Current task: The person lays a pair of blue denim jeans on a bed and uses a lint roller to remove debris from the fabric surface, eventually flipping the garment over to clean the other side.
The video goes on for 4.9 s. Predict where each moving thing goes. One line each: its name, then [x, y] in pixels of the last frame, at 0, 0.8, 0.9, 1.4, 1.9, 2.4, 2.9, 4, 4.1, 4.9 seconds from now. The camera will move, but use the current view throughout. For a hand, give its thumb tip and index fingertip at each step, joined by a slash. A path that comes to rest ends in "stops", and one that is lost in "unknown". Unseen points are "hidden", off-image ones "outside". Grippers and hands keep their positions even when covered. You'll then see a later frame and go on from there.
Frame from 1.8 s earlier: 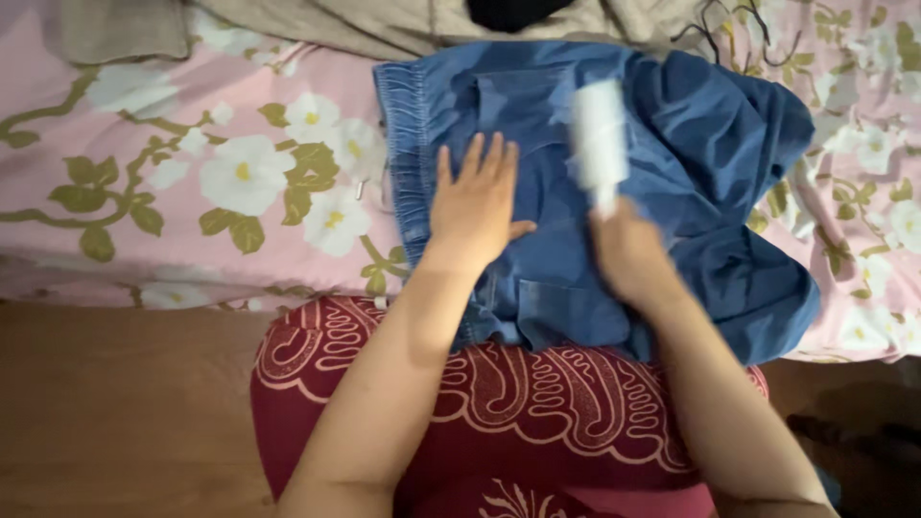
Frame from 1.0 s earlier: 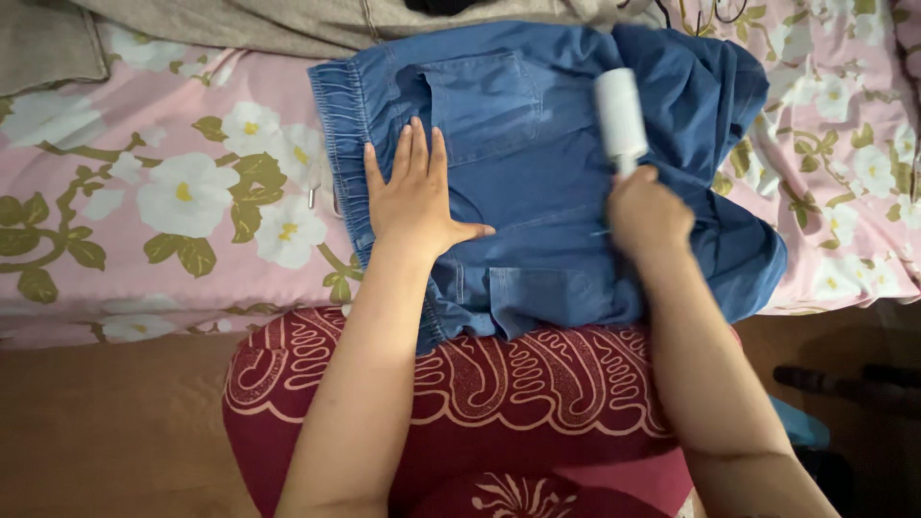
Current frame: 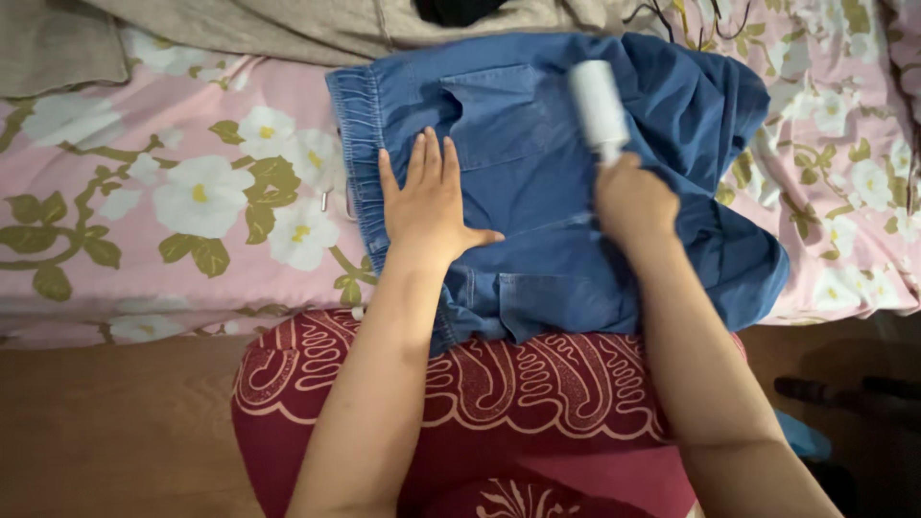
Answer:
white lint roller: [600, 111] [585, 94] [582, 91] [601, 89] [665, 81] [694, 97] [713, 84] [622, 21] [626, 18] [556, 75]
blue denim jeans: [561, 194] [570, 199] [569, 196] [604, 205] [608, 197] [602, 200] [601, 197] [568, 203] [570, 201] [581, 197]
left hand: [497, 248]/[441, 138] [491, 115]/[446, 95] [478, 88]/[468, 96] [459, 29]/[524, 81] [571, 229]/[563, 180] [599, 259]/[587, 223] [637, 290]/[619, 264] [522, 144]/[479, 70] [519, 145]/[472, 69] [507, 194]/[428, 106]
right hand: [603, 159]/[629, 171] [582, 164]/[583, 168] [581, 159]/[573, 170] [586, 150]/[569, 165] [638, 169]/[656, 165] [634, 185]/[670, 187] [655, 166]/[684, 168] [570, 77]/[592, 87] [579, 75]/[604, 72] [564, 126]/[585, 129]

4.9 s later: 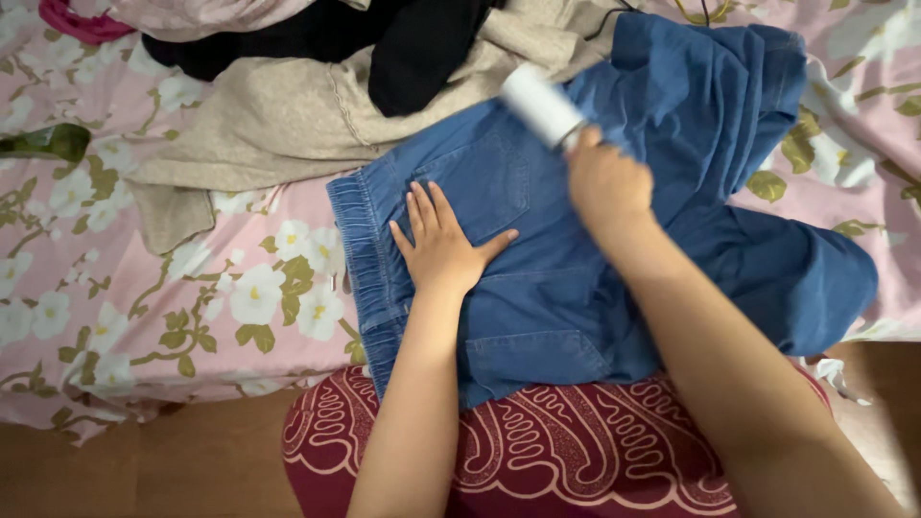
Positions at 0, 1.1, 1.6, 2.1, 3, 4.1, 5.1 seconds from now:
white lint roller: [545, 108] [543, 137] [496, 179] [496, 189] [484, 151] [453, 146] [420, 149]
blue denim jeans: [597, 223] [597, 223] [597, 223] [597, 223] [582, 234] [488, 233] [488, 238]
left hand: [517, 238]/[425, 184] [512, 240]/[422, 185] [511, 238]/[421, 183] [511, 239]/[420, 185] [382, 226]/[336, 201] [345, 230]/[327, 208] [351, 231]/[334, 203]
right hand: [571, 151]/[598, 145] [584, 161]/[603, 156] [548, 198]/[553, 183] [552, 203]/[547, 187] [545, 173]/[533, 147] [497, 149]/[484, 135] [464, 151]/[452, 138]

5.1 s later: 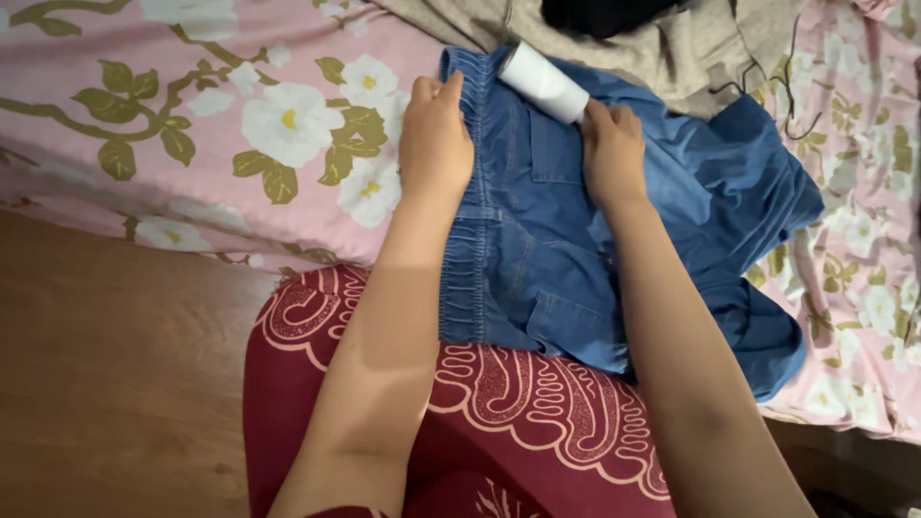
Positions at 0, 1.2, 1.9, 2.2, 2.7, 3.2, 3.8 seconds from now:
white lint roller: [547, 85] [623, 162] [596, 154] [651, 149] [608, 155] [567, 157] [655, 146]
left hand: [452, 114]/[458, 71] [566, 162]/[551, 131] [552, 176]/[536, 155] [544, 179]/[535, 158] [548, 182]/[539, 165] stops
right hand: [587, 121]/[586, 101] [616, 223]/[630, 212] [598, 225]/[613, 207] [636, 208]/[650, 199] [608, 221]/[624, 206] [593, 228]/[607, 206] [654, 203]/[665, 191]

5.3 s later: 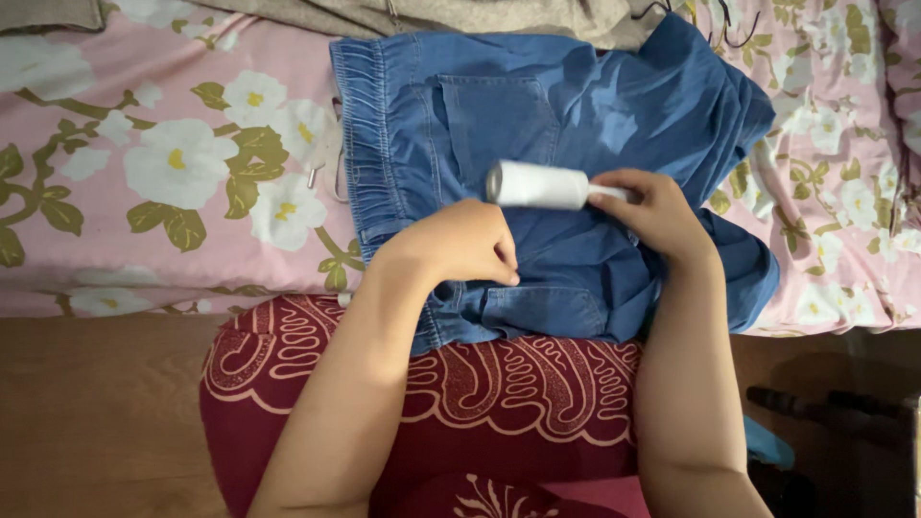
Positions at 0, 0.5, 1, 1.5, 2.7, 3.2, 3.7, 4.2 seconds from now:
white lint roller: [547, 187] [615, 104] [568, 121] [672, 99] [683, 98] [575, 122] [610, 108] [585, 152]
blue denim jeans: [557, 187] [563, 188] [563, 188] [569, 206] [601, 188] stops
left hand: [508, 280]/[510, 268] [536, 188]/[520, 123] [531, 167]/[477, 108] [464, 37]/[455, 23] [538, 88]/[527, 38] [507, 105]/[490, 49] [502, 107]/[485, 51] [559, 197]/[520, 106]
right hand: [594, 204]/[593, 192] [613, 187]/[626, 192] [598, 184]/[614, 192] [644, 159]/[660, 175] [660, 156]/[671, 174] [593, 193]/[602, 201] [611, 175]/[627, 187] [624, 213]/[621, 214]

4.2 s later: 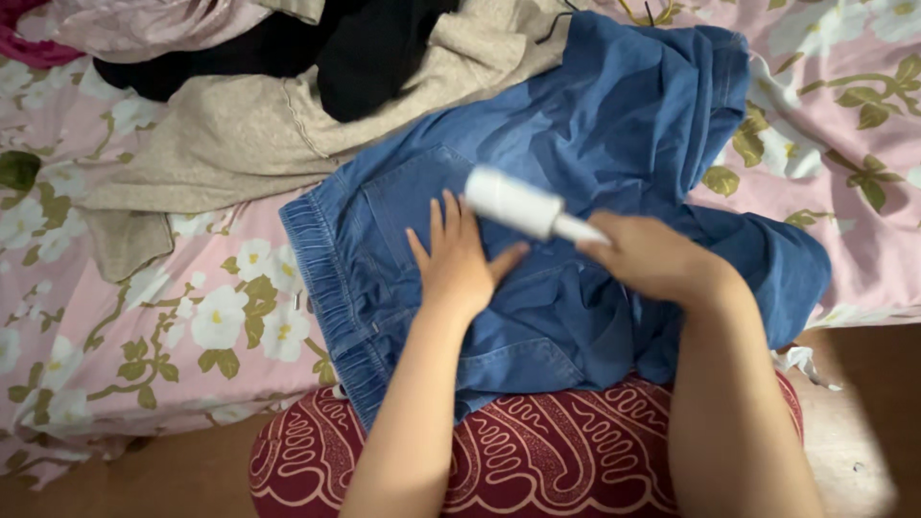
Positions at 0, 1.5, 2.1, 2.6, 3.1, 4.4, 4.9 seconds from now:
white lint roller: [522, 207] [543, 206] [529, 189] [440, 283] [435, 188] [670, 50] [628, 82]
blue denim jeans: [558, 224] [558, 224] [558, 224] [558, 224] [558, 224] [423, 228] [393, 250]
left hand: [520, 254]/[454, 198] [578, 354]/[568, 299] [573, 361]/[568, 305] [512, 371]/[486, 316] [511, 374]/[488, 318] [477, 282]/[417, 194] [266, 260]/[269, 240]
right hand: [585, 245]/[597, 242] [623, 205]/[612, 192] [611, 193]/[615, 173] [493, 283]/[510, 264] [472, 218]/[507, 210] [672, 138]/[671, 134] [652, 161]/[664, 155]

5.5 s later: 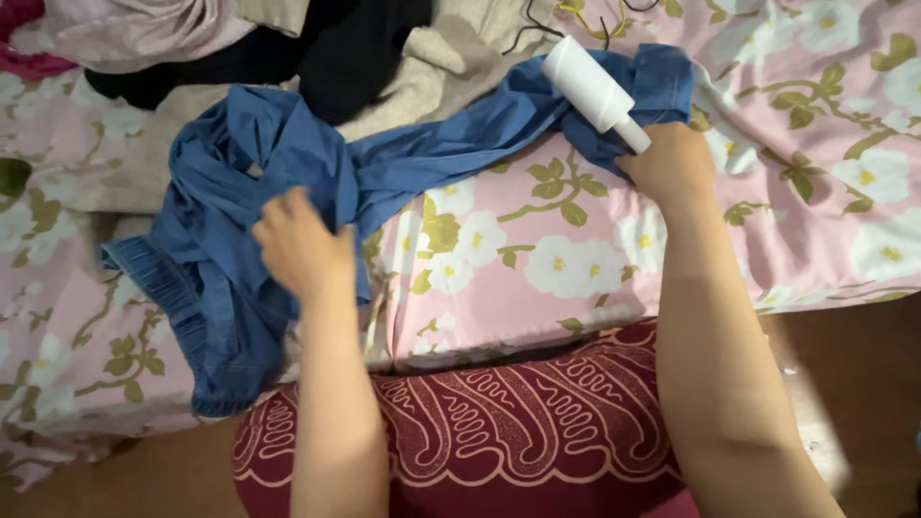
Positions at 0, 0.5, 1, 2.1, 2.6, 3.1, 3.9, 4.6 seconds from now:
white lint roller: [591, 88] [609, 83] [898, 54] [681, 89] [671, 76] [717, 131] [665, 149] [759, 105]
blue denim jeans: [302, 201] [292, 201] [317, 215] [362, 242] [366, 238] [377, 246] [400, 255] [406, 252]
left hand: [346, 232]/[303, 203] [325, 81]/[234, 48] [263, 233]/[260, 234] [541, 309]/[537, 267] [584, 296]/[586, 271] [621, 279]/[616, 259] [522, 178]/[510, 167] [602, 203]/[574, 158]
right hand: [617, 163]/[635, 146] [628, 158]/[640, 151] [791, 63]/[783, 82] [696, 160]/[701, 154] [670, 141]/[685, 130] [724, 199]/[745, 191] [670, 195]/[704, 201] [756, 152]/[792, 163]

